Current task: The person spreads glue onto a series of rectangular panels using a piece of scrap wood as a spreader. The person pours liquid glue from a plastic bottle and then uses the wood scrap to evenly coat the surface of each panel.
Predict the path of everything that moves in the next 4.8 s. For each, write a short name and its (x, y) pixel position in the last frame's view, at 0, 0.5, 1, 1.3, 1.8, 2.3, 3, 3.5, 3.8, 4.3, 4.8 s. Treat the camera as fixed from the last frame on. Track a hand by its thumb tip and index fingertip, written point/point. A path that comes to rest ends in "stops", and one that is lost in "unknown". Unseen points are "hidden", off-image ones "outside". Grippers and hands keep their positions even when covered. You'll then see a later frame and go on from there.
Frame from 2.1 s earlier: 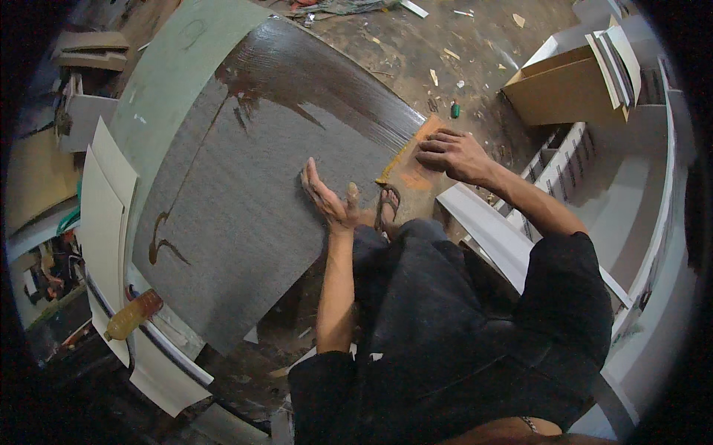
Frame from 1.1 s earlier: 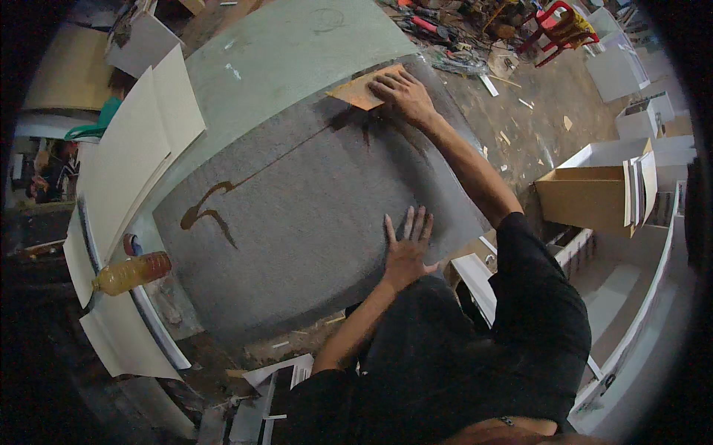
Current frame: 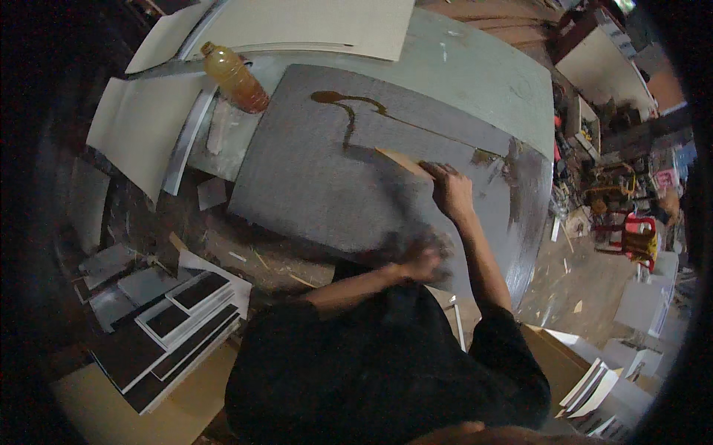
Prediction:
orange-brown wood scrap spreader: (405, 164) (355, 90) (395, 99) (515, 127) (515, 144) (475, 171) (498, 142) (495, 140) (494, 137) (436, 181) (526, 148)
left hand: (444, 274)/(446, 252) (285, 157)/(249, 151) (281, 152)/(256, 146) (272, 156)/(246, 146) (284, 205)/(249, 206) (287, 209)/(262, 227) stops
right hand: (439, 179)/(424, 164) (368, 95)/(356, 89) (415, 95)/(413, 92) (525, 137)/(525, 131) (531, 158)/(526, 146) (486, 191)/(481, 175) (508, 159)/(507, 143) (501, 156)/(502, 143) (499, 153)/(500, 140) (449, 196)/(444, 175) (535, 169)/(534, 158)

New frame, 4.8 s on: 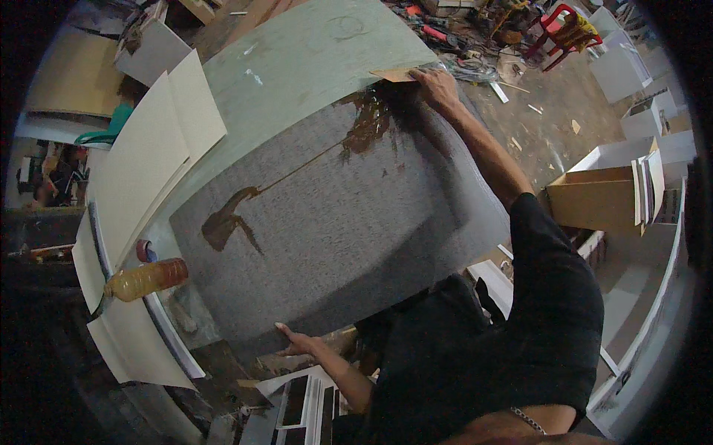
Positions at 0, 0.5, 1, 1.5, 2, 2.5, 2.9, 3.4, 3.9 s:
orange-brown wood scrap spreader: (398, 75) (371, 102) (409, 128) (462, 193) (493, 245) (483, 225) (368, 104) (366, 140) (362, 92)
left hand: (278, 321)/(275, 349) (278, 324)/(275, 351) (274, 324)/(274, 351) (270, 323)/(266, 347) (267, 314)/(258, 338) (269, 319)/(262, 343) (277, 323)/(274, 350) (281, 321)/(278, 345) (280, 326)/(276, 351)
right hand: (424, 84)/(414, 74) (395, 104)/(385, 95) (433, 133)/(418, 123) (483, 200)/(470, 186) (508, 253)/(499, 239) (505, 236)/(494, 220) (390, 110)/(376, 94) (391, 147)/(373, 131) (383, 99)/(372, 83)

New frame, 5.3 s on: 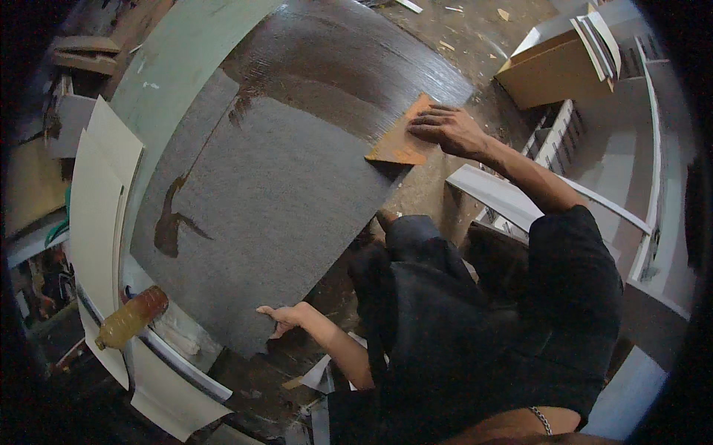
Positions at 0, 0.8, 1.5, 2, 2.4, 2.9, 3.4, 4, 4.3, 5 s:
orange-brown wood scrap spreader: (404, 137) (234, 96) (259, 148) (228, 79) (261, 102) (375, 164) (395, 178) (212, 98) (238, 159) (214, 113)
left hand: (257, 304)/(269, 334) (259, 318)/(275, 346) (265, 311)/(280, 327) (265, 315)/(278, 342) (261, 317)/(276, 334) (251, 313)/(265, 336) (247, 320)/(258, 341) (252, 319)/(264, 343) stops
right hand: (433, 136)/(412, 127) (260, 88)/(237, 81) (284, 137)/(257, 139) (246, 70)/(234, 67) (284, 91)/(266, 88) (407, 162)/(380, 155) (424, 179)/(405, 165) (232, 90)/(213, 85) (258, 149)/(237, 148) (229, 98)/(224, 96)

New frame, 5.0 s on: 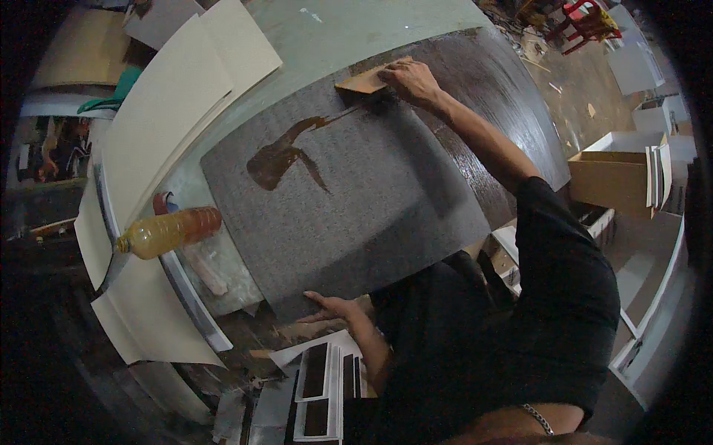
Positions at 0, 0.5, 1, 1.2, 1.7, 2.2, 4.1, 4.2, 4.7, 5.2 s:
orange-brown wood scrap spreader: (369, 80) (436, 162) (485, 254) (494, 249) (353, 81) (356, 134) (445, 222) (431, 207) (320, 89) (360, 200)
left hand: (306, 291)/(298, 318) (305, 286)/(301, 309) (305, 282)/(297, 309) (299, 287)/(278, 311) (297, 288)/(272, 299) (300, 292)/(267, 297) (297, 280)/(259, 275) (298, 282)/(260, 277) (305, 289)/(265, 284) (306, 287)/(267, 281)
right hand: (391, 76)/(385, 72) (462, 165)/(445, 153) (507, 258)/(496, 248) (514, 264)/(506, 250) (375, 88)/(363, 72) (382, 136)/(364, 122) (470, 236)/(458, 221) (460, 220)/(447, 204) (343, 93)/(331, 79) (385, 197)/(365, 183)

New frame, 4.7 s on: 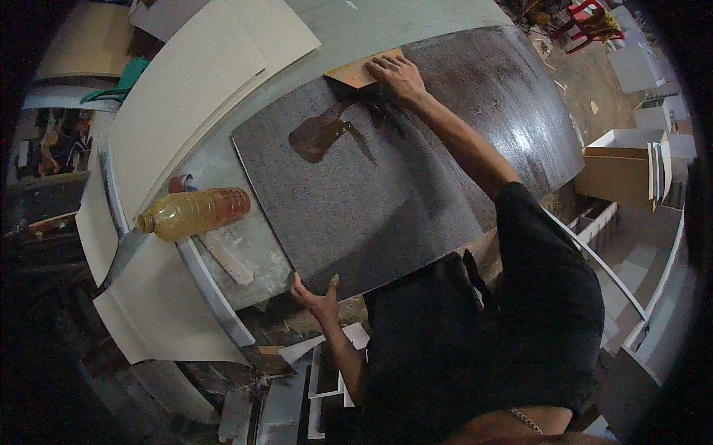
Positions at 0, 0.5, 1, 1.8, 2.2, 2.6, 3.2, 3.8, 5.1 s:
orange-brown wood scrap spreader: (359, 71) (402, 181) (375, 58) (427, 158) (470, 230) (475, 246) (338, 81) (362, 82) (440, 227)
left hand: (338, 275)/(294, 271) (339, 273)/(296, 268) (339, 272)/(296, 268) (333, 269)/(292, 265) (326, 261)/(287, 257) (331, 262)/(290, 257) (342, 276)/(295, 270) (330, 252)/(289, 254) (325, 241)/(284, 244)
right hand: (382, 77)/(370, 62) (425, 179)/(407, 164) (401, 63)/(394, 54) (452, 158)/(438, 153) (493, 234)/(480, 225) (497, 253)/(486, 241) (362, 85)/(350, 72) (385, 89)/(374, 75) (462, 231)/(450, 224)

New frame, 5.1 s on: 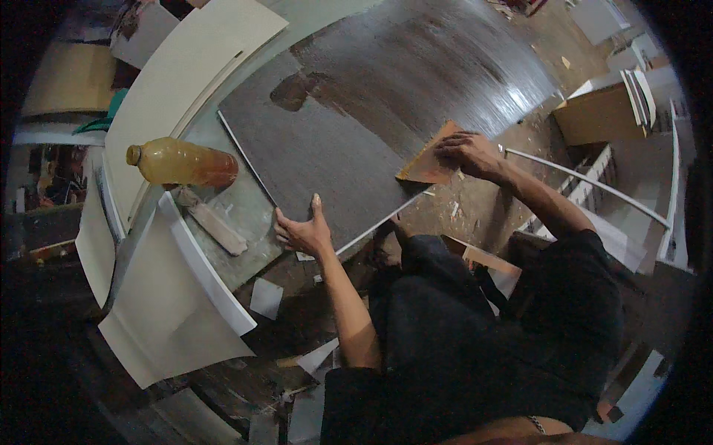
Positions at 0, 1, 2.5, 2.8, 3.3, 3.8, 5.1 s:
orange-brown wood scrap spreader: (431, 159) (300, 60) (423, 62) (451, 62) (462, 72) (471, 82) (342, 30)
plastic bottle of amber glue: (184, 162) (184, 162) (212, 89) (223, 92) (228, 80) (233, 73) (240, 74)
left hand: (316, 197)/(275, 209) (325, 205)/(281, 215) (233, 119)/(203, 95) (235, 107)/(230, 69) (239, 94)/(242, 54) (247, 83)/(248, 52) (252, 93)/(241, 59)
right hand: (455, 158)/(440, 153) (321, 60)/(308, 50) (431, 89)/(426, 77) (456, 88)/(452, 78) (470, 97)/(467, 88) (474, 106)/(472, 96) (375, 50)/(356, 30)

